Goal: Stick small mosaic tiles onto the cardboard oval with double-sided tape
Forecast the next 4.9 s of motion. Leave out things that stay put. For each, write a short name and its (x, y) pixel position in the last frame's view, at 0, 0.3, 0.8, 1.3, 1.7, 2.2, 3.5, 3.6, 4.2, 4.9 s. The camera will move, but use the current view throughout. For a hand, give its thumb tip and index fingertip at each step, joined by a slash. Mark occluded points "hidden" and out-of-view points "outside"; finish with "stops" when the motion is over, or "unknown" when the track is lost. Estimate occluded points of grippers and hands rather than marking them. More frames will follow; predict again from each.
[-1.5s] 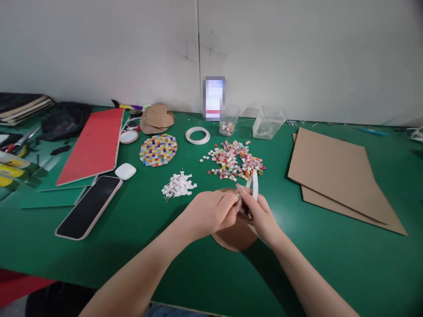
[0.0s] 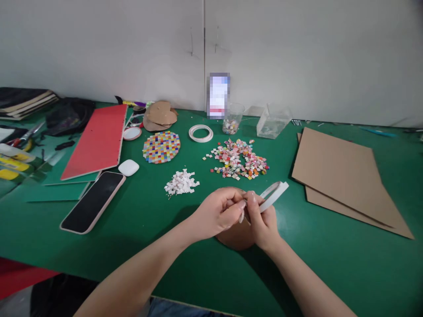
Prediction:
left hand: (249, 204)/(240, 214) (248, 201)/(242, 216) (247, 203)/(241, 219) (244, 212)/(241, 217) (247, 206)/(245, 218) (244, 210)/(241, 219) (245, 214)/(243, 219) (243, 212)/(244, 221) (242, 213)/(242, 222) (248, 211)/(241, 223)
right hand: (249, 195)/(244, 215) (250, 194)/(247, 217) (249, 195)/(248, 217) (248, 194)/(245, 217) (249, 194)/(248, 217) (247, 196)/(244, 218) (248, 196)/(248, 219) (248, 196)/(248, 219) (247, 196)/(246, 220) (252, 198)/(249, 224)

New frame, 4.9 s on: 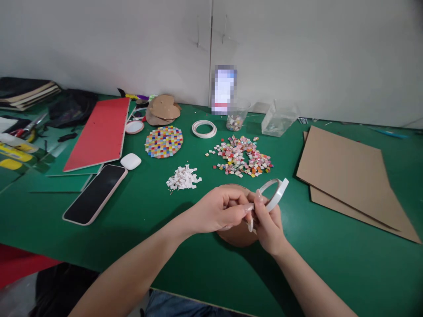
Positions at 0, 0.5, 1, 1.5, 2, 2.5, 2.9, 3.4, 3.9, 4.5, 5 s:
white double-sided tape roll: (272, 195) (270, 195) (270, 195) (275, 195) (273, 195) (268, 191) (257, 190) (255, 193) (252, 197) (263, 193) (262, 195)
green mosaic tile: hidden hidden hidden hidden hidden (254, 196) (254, 197) (262, 192) (263, 194) (253, 192) (245, 191)
white tape backing scrap: hidden hidden hidden hidden hidden (247, 196) (246, 197) (243, 191) (220, 169) hidden hidden
left hand: (252, 209)/(245, 220) (251, 207)/(253, 225) (253, 209)/(245, 222) (243, 205)/(245, 218) (239, 204)/(237, 212) (238, 202)/(240, 208) (241, 202)/(240, 209) (235, 192)/(237, 203) (218, 171)/(222, 181) (190, 178)/(189, 180) (191, 166)/(187, 177)
right hand: (256, 196)/(252, 221) (257, 197)/(252, 222) (254, 195)/(251, 222) (252, 193)/(249, 217) (241, 195)/(246, 211) (256, 185)/(254, 212) (257, 184)/(255, 212) (261, 179)/(261, 210) (261, 181)/(264, 212) (259, 181)/(258, 209) (259, 182)/(251, 206)

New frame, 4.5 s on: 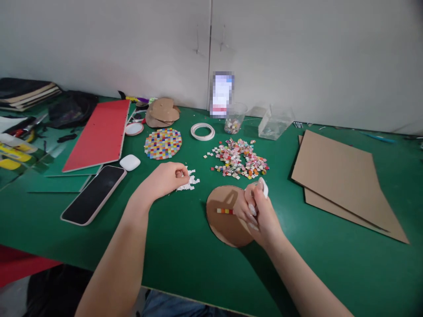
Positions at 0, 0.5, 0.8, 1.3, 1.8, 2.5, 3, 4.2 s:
green mosaic tile: (249, 193) (241, 192) (238, 192) (238, 193) (237, 193) (237, 194) stops
left hand: (188, 179)/(188, 181) (189, 168)/(185, 178) (187, 173)/(190, 176) (182, 171)/(191, 172) (182, 173)/(189, 166) (181, 172)/(189, 167) (177, 171)/(191, 164) (235, 186)/(227, 202)
right hand: (254, 182)/(254, 209) (254, 184)/(247, 206) (252, 184)/(243, 207) (252, 186)/(243, 206) (251, 186)/(242, 206) (252, 186)/(242, 208) (252, 186)/(242, 208) (251, 189)/(237, 209)

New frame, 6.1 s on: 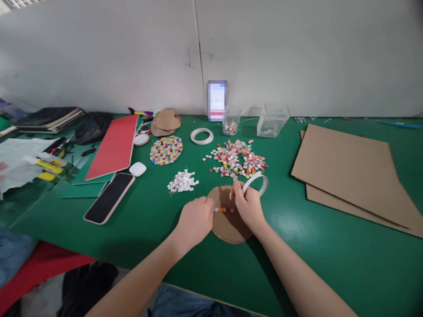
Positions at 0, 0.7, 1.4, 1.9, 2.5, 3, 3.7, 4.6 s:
white double-sided tape roll: (255, 186) (260, 185) (264, 185) (276, 183) (279, 182) (281, 182) (278, 182) (276, 180)
small pale mosaic tile: hidden hidden hidden hidden hidden (215, 168) (224, 180) (221, 201)
left hand: (210, 205)/(209, 214) (206, 192)/(204, 201) (216, 197)/(215, 203) (205, 175)/(205, 175) (215, 169)/(209, 164) (212, 171)/(211, 172) (223, 180)/(220, 185) (222, 193)/(226, 202)
right hand: (234, 181)/(234, 198) (240, 178)/(238, 196) (246, 176)/(241, 194) (259, 173)/(251, 189) unknown

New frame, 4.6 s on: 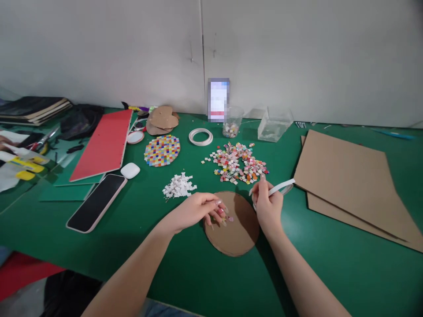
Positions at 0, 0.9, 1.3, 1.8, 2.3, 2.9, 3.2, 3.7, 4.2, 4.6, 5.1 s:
white double-sided tape roll: (280, 189) (228, 199) (221, 201) (221, 189) (218, 194) (218, 197) (219, 197) (218, 197) (218, 198) (227, 192) (264, 210)
small pale mosaic tile: (221, 210) (212, 184) (208, 174) (209, 180) (204, 184) hidden hidden hidden (206, 185) (214, 187) (226, 190)
left hand: (222, 201)/(226, 211) (204, 174)/(205, 188) (205, 178)/(211, 177) (207, 179)/(216, 183) (205, 173)/(211, 186) (211, 180)/(214, 192) (213, 185)/(215, 192) (211, 182)/(210, 193) (210, 184)/(207, 178) (176, 161)/(170, 157) (225, 191)/(222, 185)
right hand: (262, 177)/(254, 194) (221, 210)/(220, 224) (216, 214)/(212, 228) (228, 197)/(224, 208) (229, 202)/(225, 216) (227, 203)/(226, 217) (228, 203)/(225, 216) (224, 203)/(223, 218) (221, 205)/(218, 221) (236, 198)/(232, 215) (232, 193)/(231, 219)

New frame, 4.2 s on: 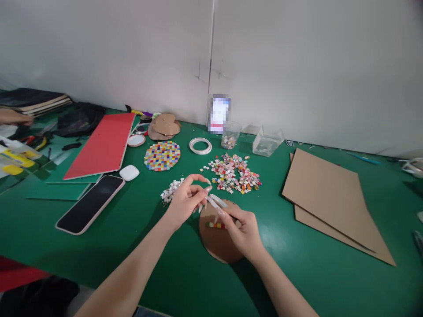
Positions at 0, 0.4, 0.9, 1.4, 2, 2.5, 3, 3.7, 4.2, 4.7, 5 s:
white double-sided tape roll: (217, 204) (226, 199) (259, 217) (251, 214) (253, 213) (255, 216) (260, 221) (263, 225) stops
small pale mosaic tile: (207, 191) (215, 194) (225, 197) (230, 209) hidden hidden hidden hidden hidden hidden (230, 218)
left hand: (210, 191)/(207, 185) (180, 167)/(174, 163) (225, 198)/(221, 193) (231, 207)/(223, 196) (225, 219)/(224, 226) (222, 216)/(223, 223) (224, 218)/(222, 225) (226, 213)/(226, 225) (228, 218)/(223, 226) stops
right hand: (220, 211)/(216, 226) (234, 205)/(229, 221) (231, 200)/(229, 225) (228, 206)/(228, 224) (227, 204)/(230, 220) (228, 204)/(232, 220) (227, 207)/(225, 221) (230, 206)/(231, 225) (227, 209)/(228, 226) (228, 209)/(232, 229) (230, 210)/(233, 229)

